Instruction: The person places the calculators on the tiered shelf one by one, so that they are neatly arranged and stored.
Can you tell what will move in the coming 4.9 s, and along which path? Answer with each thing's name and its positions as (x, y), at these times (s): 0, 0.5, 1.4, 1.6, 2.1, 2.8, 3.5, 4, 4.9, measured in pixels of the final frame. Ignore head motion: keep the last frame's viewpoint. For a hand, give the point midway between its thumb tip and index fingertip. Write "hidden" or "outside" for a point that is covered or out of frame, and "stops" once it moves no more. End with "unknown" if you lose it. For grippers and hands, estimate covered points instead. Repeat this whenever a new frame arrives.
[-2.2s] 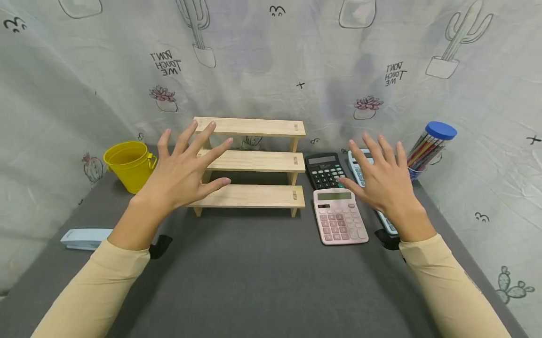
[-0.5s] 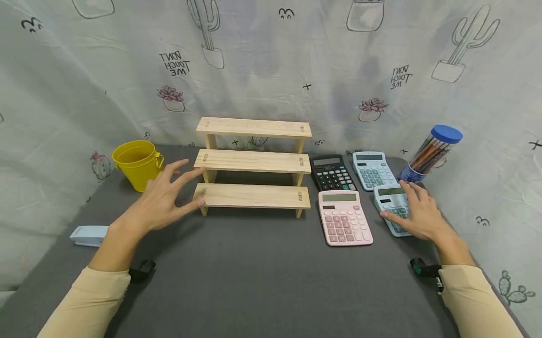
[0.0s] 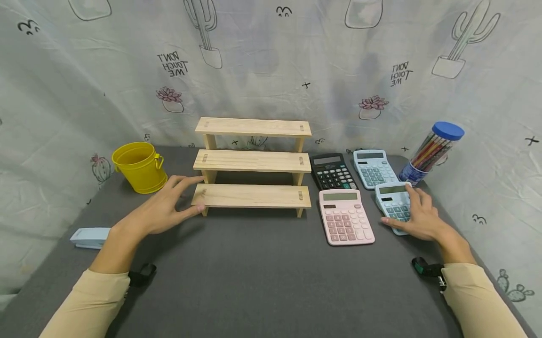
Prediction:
light blue calculator: (398, 207) (398, 207) (386, 185) (379, 175) (356, 154) (313, 140) (273, 125) (253, 120) (236, 119)
right hand: (397, 202) (397, 202) (385, 179) (378, 169) (355, 152) (311, 137) (269, 124) (249, 118) (227, 121)

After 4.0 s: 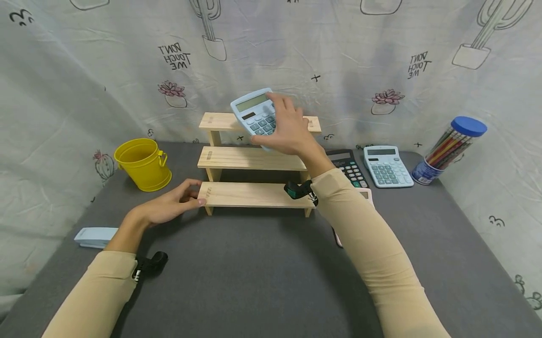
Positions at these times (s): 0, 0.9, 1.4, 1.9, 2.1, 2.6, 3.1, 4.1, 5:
light blue calculator: (260, 117) (242, 115) (241, 113) (236, 114) stops
right hand: (255, 114) (232, 117) (233, 117) (231, 117) (229, 119) (231, 118) (232, 119) (237, 124) (282, 160)

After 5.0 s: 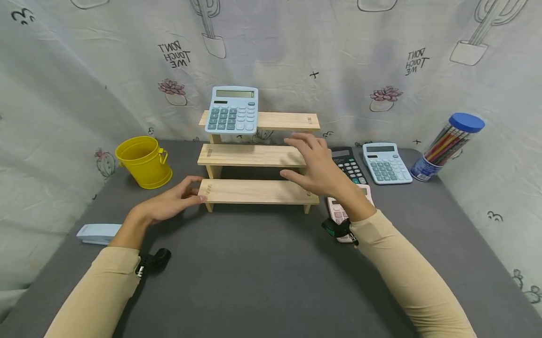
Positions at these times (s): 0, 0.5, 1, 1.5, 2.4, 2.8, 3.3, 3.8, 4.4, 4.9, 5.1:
pink calculator: (351, 212) (351, 212) (351, 212) (351, 212) (354, 214) (355, 214) (361, 205) (359, 178) (347, 145) (319, 126) (312, 122)
right hand: (280, 157) (313, 178) (332, 194) (339, 203) (339, 212) (345, 211) (354, 203) (354, 177) (338, 144) (312, 126) (305, 122)

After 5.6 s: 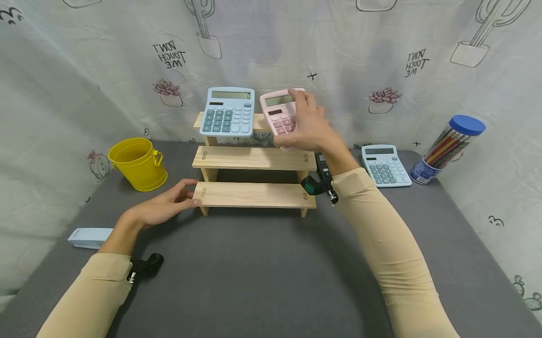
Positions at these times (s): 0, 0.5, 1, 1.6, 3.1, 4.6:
right hand: (279, 113) (269, 109) (265, 111) (268, 114) (298, 114) (359, 148)

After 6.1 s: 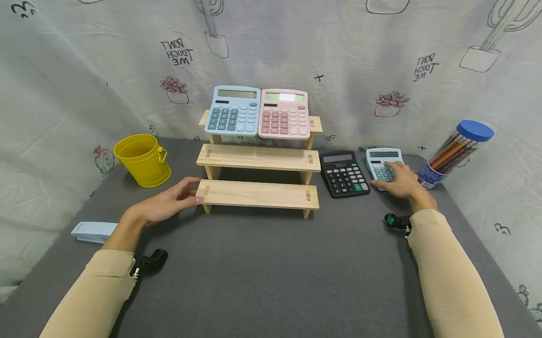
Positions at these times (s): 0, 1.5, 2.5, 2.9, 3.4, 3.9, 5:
light blue calculator: (390, 168) (391, 166) (339, 179) (320, 178) (291, 175) (276, 167) (254, 157)
right hand: (379, 172) (389, 166) (338, 185) (321, 185) (292, 179) (276, 168) (250, 161)

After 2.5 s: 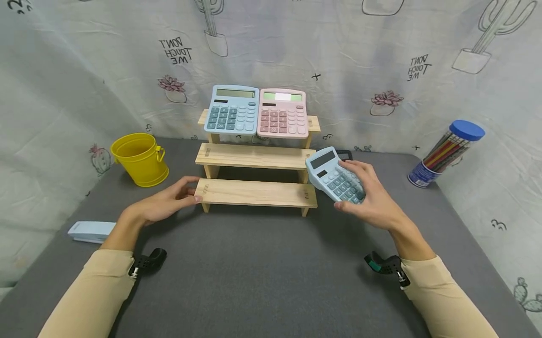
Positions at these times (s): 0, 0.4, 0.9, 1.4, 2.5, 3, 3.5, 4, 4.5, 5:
light blue calculator: (337, 177) (319, 176) (291, 173) (276, 165) (253, 156) (240, 154) (231, 151) stops
right hand: (336, 183) (320, 183) (291, 177) (275, 167) (249, 160) (238, 160) (227, 156) (223, 156) (226, 161) (244, 176)

